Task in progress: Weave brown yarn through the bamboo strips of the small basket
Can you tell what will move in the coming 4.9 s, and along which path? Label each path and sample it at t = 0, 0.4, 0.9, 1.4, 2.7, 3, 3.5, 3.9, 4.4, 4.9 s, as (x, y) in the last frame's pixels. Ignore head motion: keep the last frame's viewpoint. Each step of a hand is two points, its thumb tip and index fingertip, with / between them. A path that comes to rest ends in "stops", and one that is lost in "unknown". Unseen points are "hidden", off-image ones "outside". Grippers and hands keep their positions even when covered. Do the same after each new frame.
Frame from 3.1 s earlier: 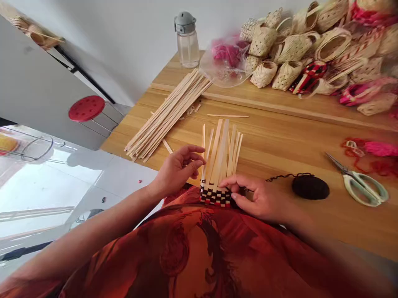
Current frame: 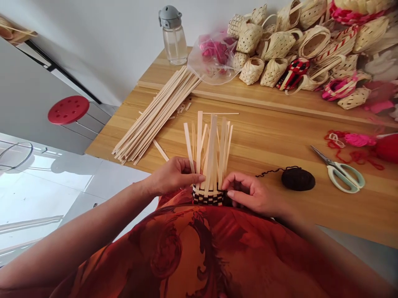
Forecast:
small unfinished bamboo basket: (210, 178) (209, 178) (212, 174) (209, 177) (209, 177) (212, 176) (209, 173) (208, 163) (199, 160) (201, 164)
brown yarn strand: (261, 175) (263, 173) (263, 173) (263, 173) (263, 173) (263, 173) (263, 173) (264, 171) (233, 170) (260, 171)
left hand: (206, 179)/(201, 182) (207, 179)/(204, 181) (207, 182)/(206, 183) (210, 183)/(211, 183) (208, 184)/(207, 186) (184, 164)/(190, 158) (207, 202)/(211, 174) (211, 191)/(203, 158) (207, 184)/(205, 167) (211, 186)/(203, 166)
right hand: (225, 194)/(226, 191) (220, 182)/(222, 168) (235, 168)/(232, 159) (218, 189)/(218, 171) (212, 199)/(218, 204) (218, 197)/(218, 197) (212, 191)/(218, 192) (219, 183)/(220, 184) (251, 156)/(248, 138) (211, 177)/(207, 179)

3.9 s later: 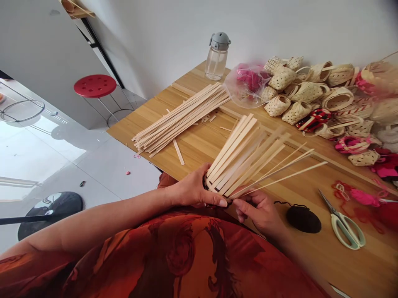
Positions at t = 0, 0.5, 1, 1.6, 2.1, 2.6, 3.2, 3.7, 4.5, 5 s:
small unfinished bamboo basket: (226, 178) (220, 173) (219, 176) (218, 179) (222, 179) (222, 182) (225, 188) (227, 186) (234, 196) (232, 195)
brown yarn strand: (277, 202) (245, 191) (275, 201) (265, 197) (235, 195) (241, 202) (241, 208) (287, 206) stops
left hand: (227, 206)/(220, 171) (226, 199)/(222, 181) (226, 201)/(218, 178) (226, 205)/(219, 192) (222, 194)/(226, 185) (227, 199)/(221, 190) (227, 205)/(224, 193) (220, 193)/(222, 178) (231, 188)/(227, 181) (235, 188)/(228, 188)
right hand: (234, 201)/(232, 202) (274, 185)/(273, 167) (227, 193)/(222, 193) (227, 195)/(224, 199) (240, 192)/(243, 186) (235, 199)/(234, 205) (245, 208)/(245, 215) (247, 198)/(244, 189) (245, 199)/(247, 208) (244, 198)/(237, 194)

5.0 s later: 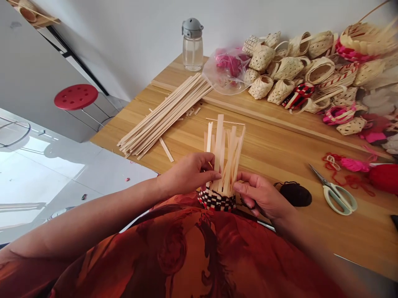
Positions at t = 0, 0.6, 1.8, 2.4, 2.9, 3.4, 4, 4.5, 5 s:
left hand: (221, 176)/(215, 176) (212, 169)/(220, 146) (212, 168)/(209, 170) (213, 164)/(210, 159) (221, 183)/(211, 169) (208, 180)/(209, 167) (210, 189)/(209, 179) (213, 183)/(206, 174) (224, 182)/(222, 178)
right hand: (231, 184)/(227, 182) (225, 187)/(222, 185) (223, 194)/(221, 196) (223, 190)/(223, 194) (230, 190)/(220, 179) (237, 195)/(237, 190) (238, 195)/(238, 189) (238, 191)/(234, 183) (239, 183)/(228, 170)

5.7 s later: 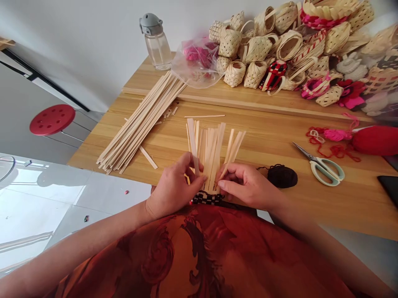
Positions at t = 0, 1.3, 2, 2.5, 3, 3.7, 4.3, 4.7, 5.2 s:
left hand: (204, 177)/(198, 172) (213, 176)/(212, 168) (214, 175)/(221, 167) (209, 173)/(214, 175) (211, 176)/(218, 173) (213, 177)/(218, 175) (214, 180)/(223, 171) (217, 176)/(221, 180) (216, 179)/(218, 184)
right hand: (217, 184)/(219, 186) (211, 187)/(216, 189) (219, 179)/(215, 185) (227, 182)/(221, 182) (216, 171)/(216, 163) (218, 167)/(218, 166) (225, 167)/(226, 159) (231, 170)/(228, 168) (219, 167)/(217, 173)

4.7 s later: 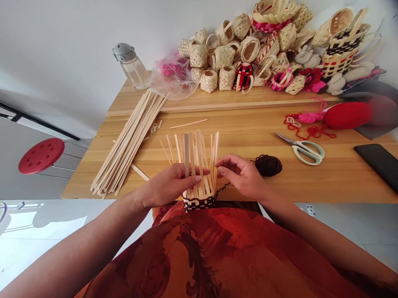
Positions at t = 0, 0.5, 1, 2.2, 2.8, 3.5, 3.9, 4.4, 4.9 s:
brown yarn strand: (224, 187) (224, 187) (224, 187) (214, 149) (215, 149) (226, 190) (218, 186) (219, 189) (218, 191)
left hand: (203, 178)/(209, 180) (203, 181)/(207, 185) (204, 178)/(210, 172) (215, 167)/(220, 176) (215, 182)/(218, 177) (195, 173)/(197, 160) (191, 182)/(184, 151) (199, 208)/(193, 182) (198, 214)/(194, 185)
right hand: (217, 170)/(215, 168) (206, 169)/(206, 175) (209, 166)/(213, 169) (220, 142)/(221, 147) (226, 134)/(234, 140) (240, 196)/(239, 193) (212, 190)/(216, 189) (208, 198)/(213, 199) (205, 198)/(215, 201)

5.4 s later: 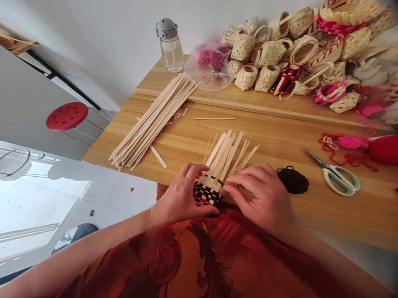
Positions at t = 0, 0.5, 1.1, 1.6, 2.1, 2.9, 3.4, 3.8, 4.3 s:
small unfinished bamboo basket: (213, 180) (211, 181) (210, 183) (206, 178) (203, 181) (202, 184) (210, 179) (207, 182) (201, 182)
brown yarn strand: (223, 185) (263, 175) (254, 177) (230, 179) (231, 189) (229, 195) (220, 188) (225, 185) (206, 189)
left hand: (218, 211)/(210, 172) (214, 209)/(207, 174) (213, 211)/(206, 187) (207, 202)/(192, 182) (202, 201)/(203, 174) (200, 201)/(202, 183) (197, 191)/(203, 172) (206, 178)/(197, 179) (196, 178)/(194, 162)
right hand: (225, 187)/(226, 186) (216, 179)/(216, 184) (211, 187)/(211, 192) (220, 184)/(223, 181) (215, 192)/(214, 194) (219, 201)/(214, 206) (221, 183)/(217, 177) (216, 184)/(208, 185) (212, 189)/(204, 191)

